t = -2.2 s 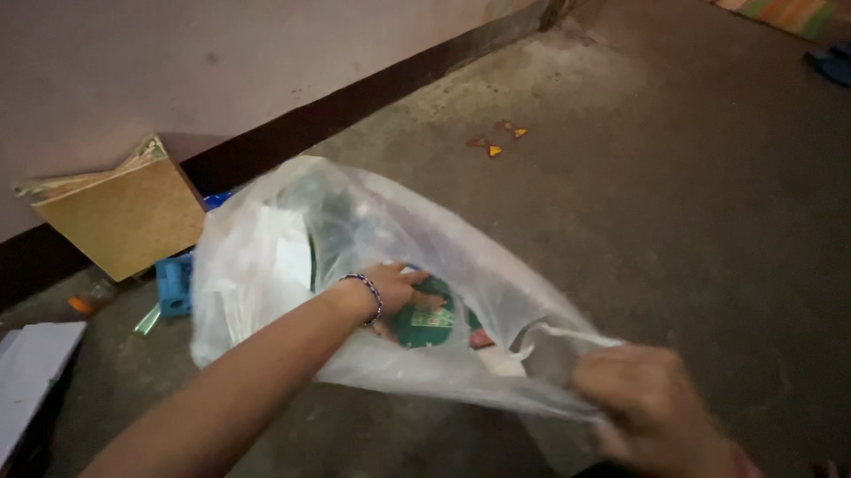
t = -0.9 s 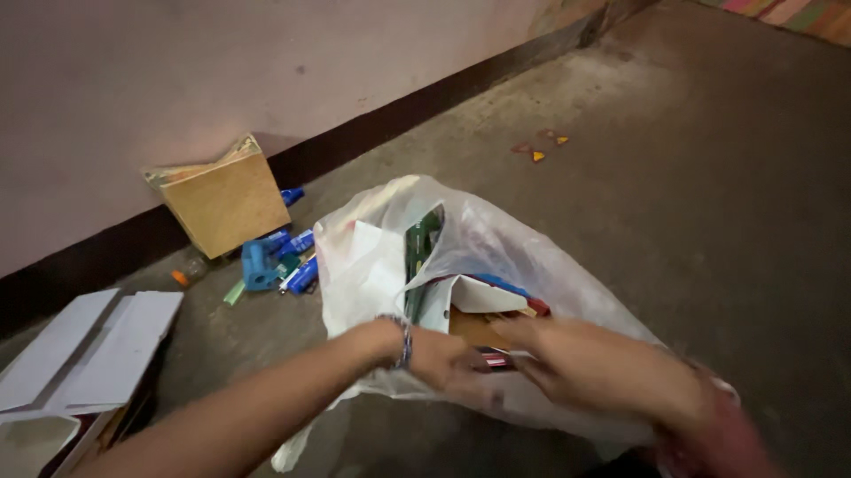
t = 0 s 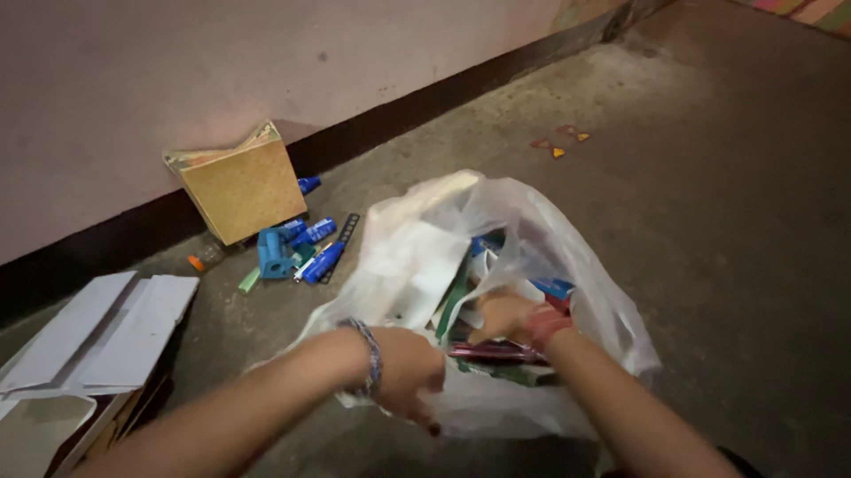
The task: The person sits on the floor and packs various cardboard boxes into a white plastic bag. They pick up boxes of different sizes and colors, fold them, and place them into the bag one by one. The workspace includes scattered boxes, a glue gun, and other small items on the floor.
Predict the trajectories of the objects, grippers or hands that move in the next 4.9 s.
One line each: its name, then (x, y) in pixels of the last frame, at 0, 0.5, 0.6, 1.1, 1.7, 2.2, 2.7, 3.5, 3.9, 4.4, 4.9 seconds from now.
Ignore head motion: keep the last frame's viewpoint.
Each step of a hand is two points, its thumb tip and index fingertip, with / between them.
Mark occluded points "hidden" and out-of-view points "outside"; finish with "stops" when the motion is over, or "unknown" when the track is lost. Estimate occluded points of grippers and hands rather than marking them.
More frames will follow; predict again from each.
white plastic bag: (465, 305) (507, 285) (501, 282) (504, 306) (502, 302) (517, 308) (508, 304) (484, 314) stops
flattened green box: (455, 299) (455, 299) (455, 299) (455, 299) (455, 299) (452, 230) (455, 268) (452, 275) stops
left hand: (434, 438)/(425, 400) (388, 239)/(395, 221) (380, 222)/(388, 199) (407, 225)/(423, 186) (390, 240)/(406, 176) (416, 237)/(445, 173) (390, 248)/(433, 188) (346, 226)/(353, 172) (336, 231)/(335, 181) (277, 241)/(281, 200) (180, 288)/(188, 253)
right hand: (475, 340)/(479, 311) (573, 147)/(556, 149) (544, 164)/(548, 149) (509, 270)/(506, 237) (485, 251)/(484, 222) (410, 260)/(410, 243) (472, 272)/(481, 217) (599, 251)/(598, 234) (546, 232)/(544, 199) (418, 235)/(407, 199) (279, 250)/(269, 229)

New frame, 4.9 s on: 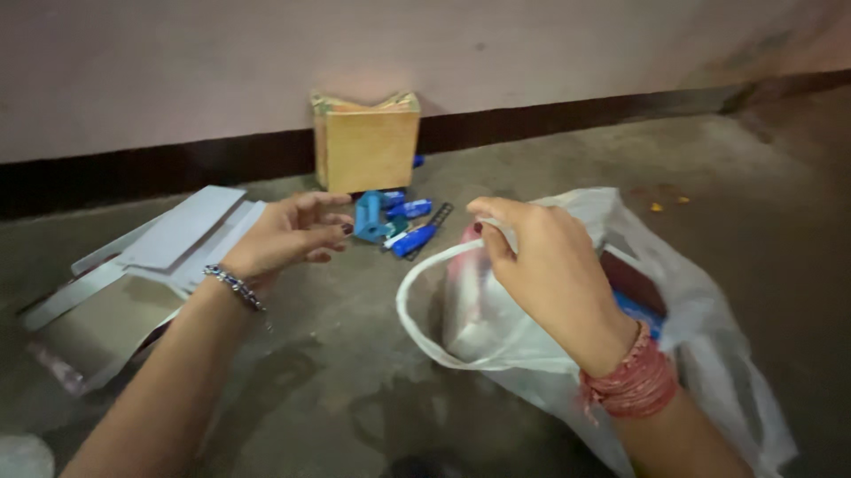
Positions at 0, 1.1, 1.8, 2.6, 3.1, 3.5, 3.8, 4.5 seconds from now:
white plastic bag: (612, 332) (612, 332) (612, 332) (612, 332) (612, 332) (612, 332) (612, 332) (573, 352)
flattened white cardboard box: (197, 236) (219, 242) (215, 237) (558, 126) outside outside outside outside
left hand: (343, 233)/(347, 203) (242, 284)/(217, 280) (213, 262)/(198, 249) (361, 168)/(371, 132) (670, 219)/(678, 197) outside/(845, 214) outside outside/(583, 417)
right hand: (483, 229)/(475, 206) (387, 294)/(379, 281) (376, 311)/(365, 276) (661, 236)/(711, 142) (814, 324)/outside outside outside outside

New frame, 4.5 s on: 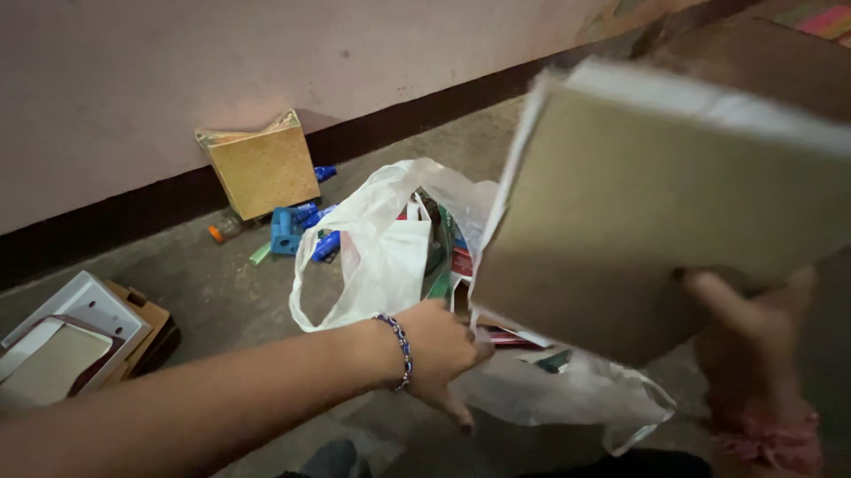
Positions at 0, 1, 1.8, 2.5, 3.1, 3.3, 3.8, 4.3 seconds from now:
white plastic bag: (459, 299) (486, 301) (516, 290) (499, 266) (471, 265) (484, 277) stops
flattened white cardboard box: (652, 212) (576, 255) (513, 284) (502, 259) (488, 271) (501, 268) stops
left hand: (461, 425)/(464, 351) (504, 16)/(555, 44) (547, 234)/(562, 207) (481, 360)/(475, 346) (448, 349)/(467, 317) (478, 278)/(492, 241) (439, 187)/(430, 143) (356, 220)/(340, 214)
right hand: (696, 279)/(707, 240) (589, 302)/(607, 278) (509, 328)/(501, 279) (504, 319)/(488, 267) (494, 299)/(492, 267) (536, 245)/(549, 234) (595, 188)/(574, 191) (525, 293)/(550, 273)

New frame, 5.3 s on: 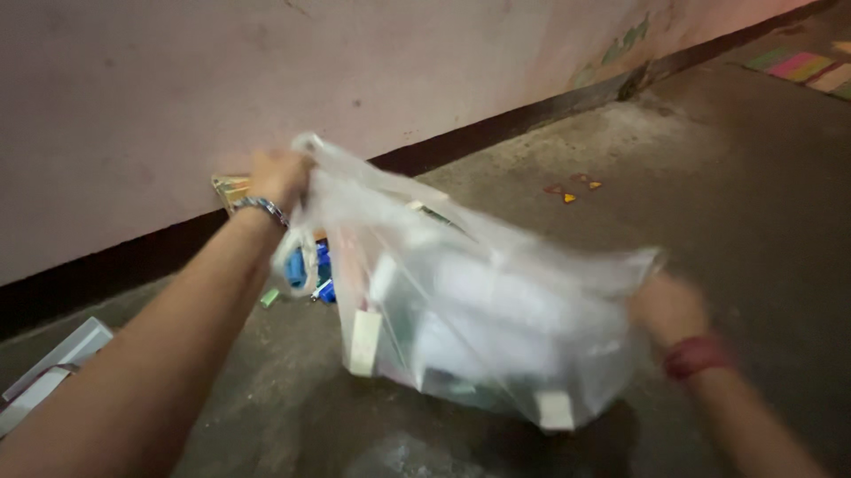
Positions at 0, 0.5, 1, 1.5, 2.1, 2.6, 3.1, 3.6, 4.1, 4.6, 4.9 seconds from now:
white plastic bag: (472, 299) (486, 320) (487, 308) (506, 303) (496, 335) (499, 340) (497, 333) (505, 326) (514, 311) (492, 305) (492, 305)
flattened white cardboard box: (489, 319) (513, 347) (516, 328) (529, 330) (524, 357) (517, 348) stops
left hand: (308, 159)/(313, 170) (339, 185)/(322, 188) (323, 145)/(316, 167) (315, 135)/(317, 161) (328, 210)/(313, 212) (445, 251)/(420, 212) (423, 393)/(421, 386) (400, 425)/(416, 428) (408, 409)/(423, 417) (435, 362)/(450, 360) (437, 275)/(445, 270)
right hand: (631, 299)/(648, 297) (611, 276)/(622, 272) (668, 256)/(669, 263) (713, 257)/(704, 276) (653, 292)/(670, 301) (586, 303)/(600, 306) (540, 167)/(564, 133) (539, 248)/(570, 177) (614, 171)/(624, 171) (579, 182)/(593, 156) (546, 196)/(559, 165)

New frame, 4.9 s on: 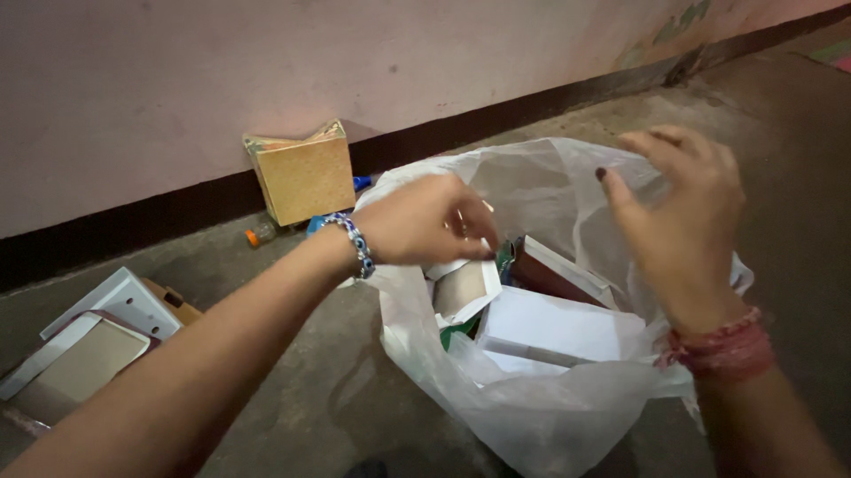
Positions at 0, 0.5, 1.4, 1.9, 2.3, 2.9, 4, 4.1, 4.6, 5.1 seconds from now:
maroon-edged cardboard box: (73, 372) (73, 372) (66, 370) (91, 371) (105, 372) (160, 14) (637, 254) (631, 260) (570, 249) (626, 218)
left hand: (486, 253)/(494, 249) (312, 157)/(315, 150) (154, 357)/(129, 344) (153, 378)/(152, 373) (169, 364)/(175, 354) (246, 137)/(259, 112) (484, 202)/(476, 197) (487, 223)/(499, 239) (459, 233)/(464, 237) (436, 211)/(441, 205)
right hand: (610, 180)/(628, 148) (543, 203)/(553, 165) (360, 243)/(354, 211) (344, 247)/(336, 218) (352, 242)/(345, 210) (516, 241)/(525, 198) (664, 273)/(630, 266) (659, 278)/(629, 270) (623, 296)/(629, 264) (647, 261)/(658, 211)

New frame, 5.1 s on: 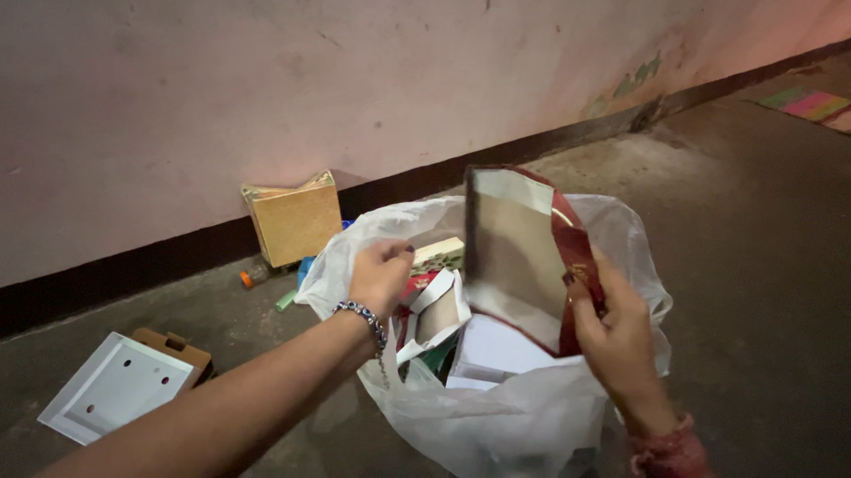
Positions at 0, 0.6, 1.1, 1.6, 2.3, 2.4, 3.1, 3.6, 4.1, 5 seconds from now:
white plastic bag: (492, 339) (509, 332) (510, 328) (508, 336) (492, 341) (489, 335) stops
maroon-edged cardboard box: (529, 259) (457, 298) (417, 304) (434, 319) (424, 329) (429, 334) (433, 320) stops
white square tray with holes: (117, 390) (117, 390) (117, 390) (117, 390) (117, 390) (117, 390) (117, 390) (102, 402) (115, 406) (190, 151)
left hand: (407, 255)/(412, 249) (358, 276)/(332, 237) (355, 251)/(360, 243) (356, 244)/(363, 237) (361, 252)/(361, 247) (359, 248)/(354, 239) (227, 294)/(220, 302) (177, 369)/(166, 372) (179, 421)/(178, 414) (240, 211)/(239, 205)
right hand: (576, 290)/(582, 248) (526, 299)/(496, 282) (439, 300)/(416, 292) (453, 293)/(452, 285) (425, 335)/(439, 312) (439, 312)/(448, 294) (500, 295)/(498, 272) (457, 266)/(453, 250) (417, 266)/(412, 256) (477, 280)/(474, 251)

